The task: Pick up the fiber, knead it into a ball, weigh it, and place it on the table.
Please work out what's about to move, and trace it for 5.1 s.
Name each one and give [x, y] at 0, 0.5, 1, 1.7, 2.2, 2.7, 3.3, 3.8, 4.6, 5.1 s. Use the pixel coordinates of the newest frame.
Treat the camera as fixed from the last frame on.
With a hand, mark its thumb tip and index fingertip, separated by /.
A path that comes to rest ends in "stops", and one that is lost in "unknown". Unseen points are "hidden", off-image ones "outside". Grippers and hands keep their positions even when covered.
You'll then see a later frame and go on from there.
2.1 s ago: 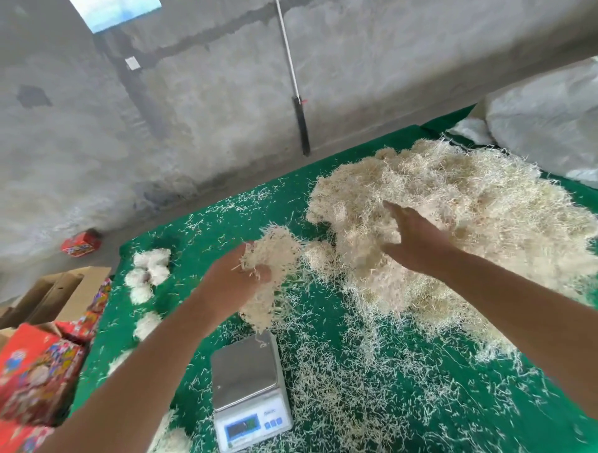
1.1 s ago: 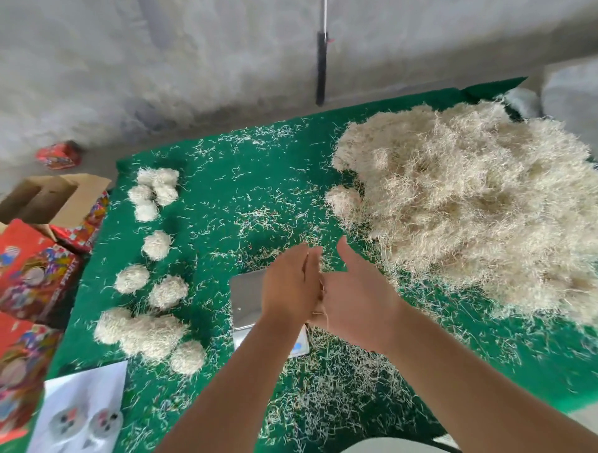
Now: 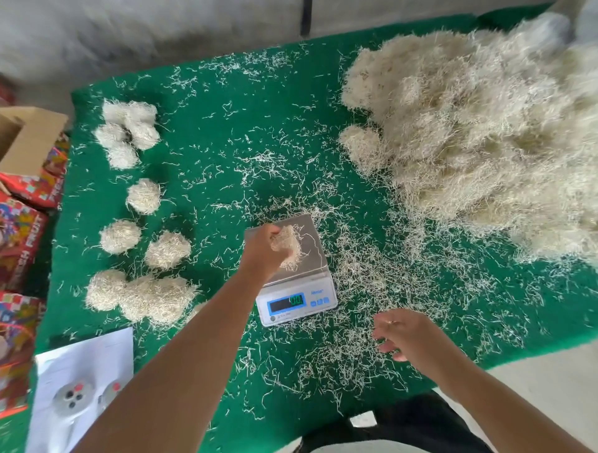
left hand: [291, 254]/[279, 232] [240, 274]/[235, 256] [239, 286]/[233, 268] [317, 313]/[320, 300] [394, 266]/[391, 257] [436, 244]/[419, 240] [424, 283]/[414, 305] [298, 258]/[304, 262] [271, 250]/[273, 224] [260, 253]/[262, 223]
right hand: [375, 323]/[371, 322] [355, 296]/[349, 291] [355, 294]/[349, 294] [416, 256]/[412, 242] [412, 217]/[417, 197] [418, 273]/[413, 255] [433, 243]/[418, 253] [452, 270]/[461, 279] [425, 299]/[430, 298] [400, 291]/[402, 288]

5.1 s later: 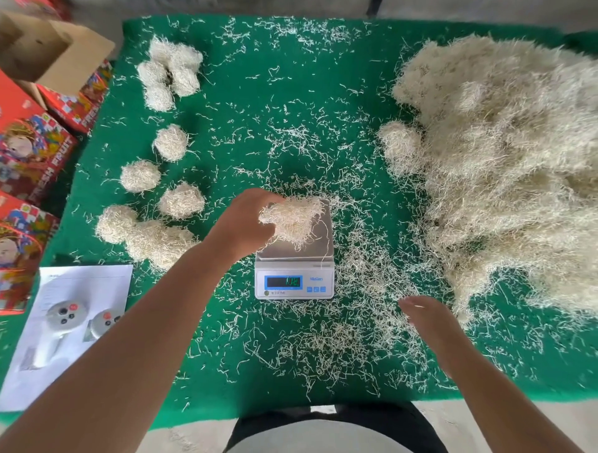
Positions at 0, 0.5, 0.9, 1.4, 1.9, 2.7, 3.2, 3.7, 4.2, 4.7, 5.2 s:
ball of pale fiber: [293, 220] [299, 218] [304, 222] [302, 225] [302, 219] [302, 219] [302, 219] [302, 219] [310, 243] [361, 281] [357, 289]
left hand: [271, 226]/[281, 197] [287, 214]/[295, 191] [324, 205]/[308, 177] [310, 244]/[314, 219] [313, 243]/[317, 206] [282, 235]/[276, 196] [289, 236]/[283, 197] [309, 232]/[304, 195] [306, 254]/[313, 237] [357, 276]/[369, 274] [374, 280]/[358, 296]
right hand: [400, 301]/[403, 298] [409, 309]/[411, 307] [430, 308]/[430, 304] [458, 340]/[456, 336] [431, 347]/[428, 340] [404, 339]/[403, 333] [407, 342]/[406, 336] [416, 339]/[413, 338] [421, 328]/[419, 324] [358, 252]/[339, 254] [376, 280]/[378, 289]

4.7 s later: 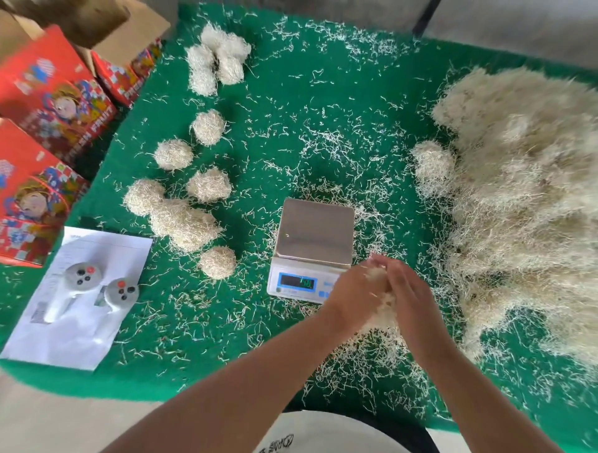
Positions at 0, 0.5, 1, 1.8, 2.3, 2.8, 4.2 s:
ball of pale fiber: [380, 294] [375, 302] [408, 297] [329, 223] [313, 229] [313, 229] [385, 298]
left hand: [379, 289]/[391, 289] [396, 296]/[377, 309] [404, 296]/[396, 304] [334, 227]/[316, 211] [281, 231]/[273, 224] [250, 250]/[251, 245] [390, 293]/[404, 285]
right hand: [388, 265]/[366, 263] [399, 296]/[400, 306] [457, 292]/[447, 286] [489, 320]/[488, 311] [437, 312]/[437, 302] [410, 308]/[409, 297] [478, 324]/[468, 309]

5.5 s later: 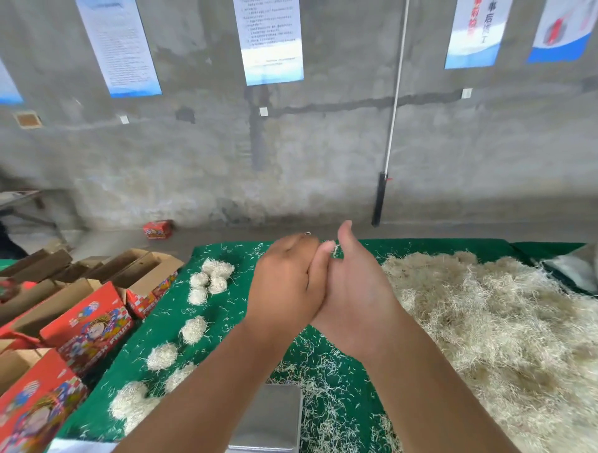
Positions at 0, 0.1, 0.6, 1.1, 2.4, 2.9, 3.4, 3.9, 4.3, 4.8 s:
ball of pale fiber: [322, 271] [313, 262] [308, 298] hidden [270, 319] [299, 359] [323, 393] [275, 404] [278, 416] [278, 416]
left hand: [319, 239]/[309, 264] [301, 223]/[307, 247] [302, 277]/[313, 298] [340, 318]/[346, 292] [267, 305]/[281, 309] [300, 335]/[299, 339] [285, 384]/[286, 357] [253, 414]/[260, 382] [248, 419]/[254, 380] outside/[200, 430]
right hand: [351, 223]/[293, 265] [340, 224]/[288, 267] [291, 269]/[284, 274] [317, 303]/[307, 302] [255, 322]/[268, 290] [309, 317]/[269, 333] [320, 354]/[300, 369] [309, 440]/outside outside outside

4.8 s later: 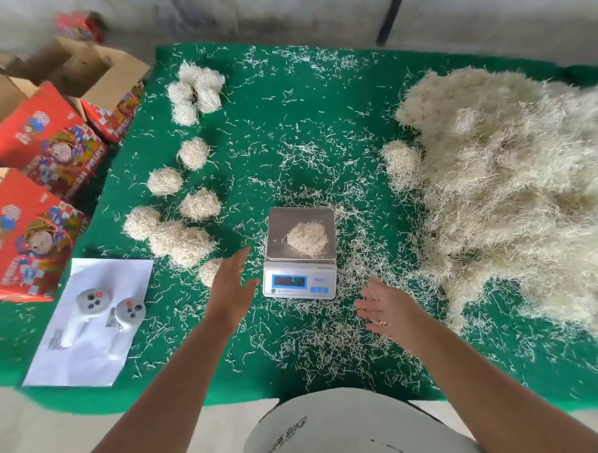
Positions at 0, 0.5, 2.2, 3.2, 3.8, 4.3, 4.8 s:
ball of pale fiber: hidden hidden hidden [468, 271] outside outside outside

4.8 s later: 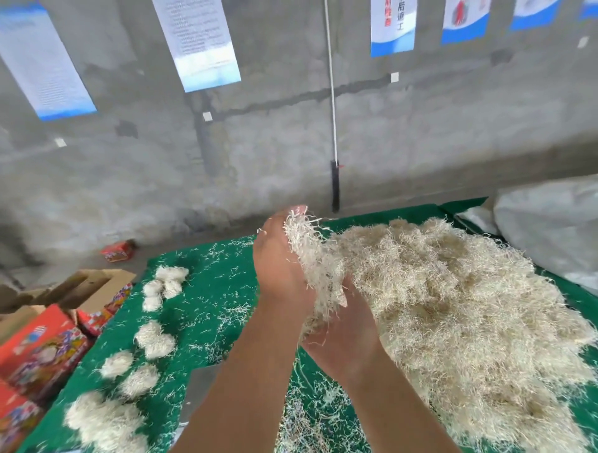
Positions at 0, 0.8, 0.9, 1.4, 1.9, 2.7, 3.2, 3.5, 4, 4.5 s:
ball of pale fiber: [318, 264] [316, 304] [298, 308] [334, 321] [332, 341] [301, 375] [288, 389] [218, 373] [209, 390] [209, 390]
left hand: [281, 220]/[297, 223] [294, 276]/[334, 289] [289, 270]/[322, 279] [318, 303]/[335, 282] [287, 325]/[323, 336] [321, 360]/[320, 340] [235, 452]/outside outside outside outside
right hand: [342, 274]/[307, 289] [322, 262]/[309, 279] [305, 278]/[298, 268] [346, 286]/[300, 301] [333, 292]/[327, 318] [330, 348]/[303, 360] [262, 386]/[289, 376] [217, 388]/[221, 361] [211, 398]/[207, 364] outside/[235, 431]

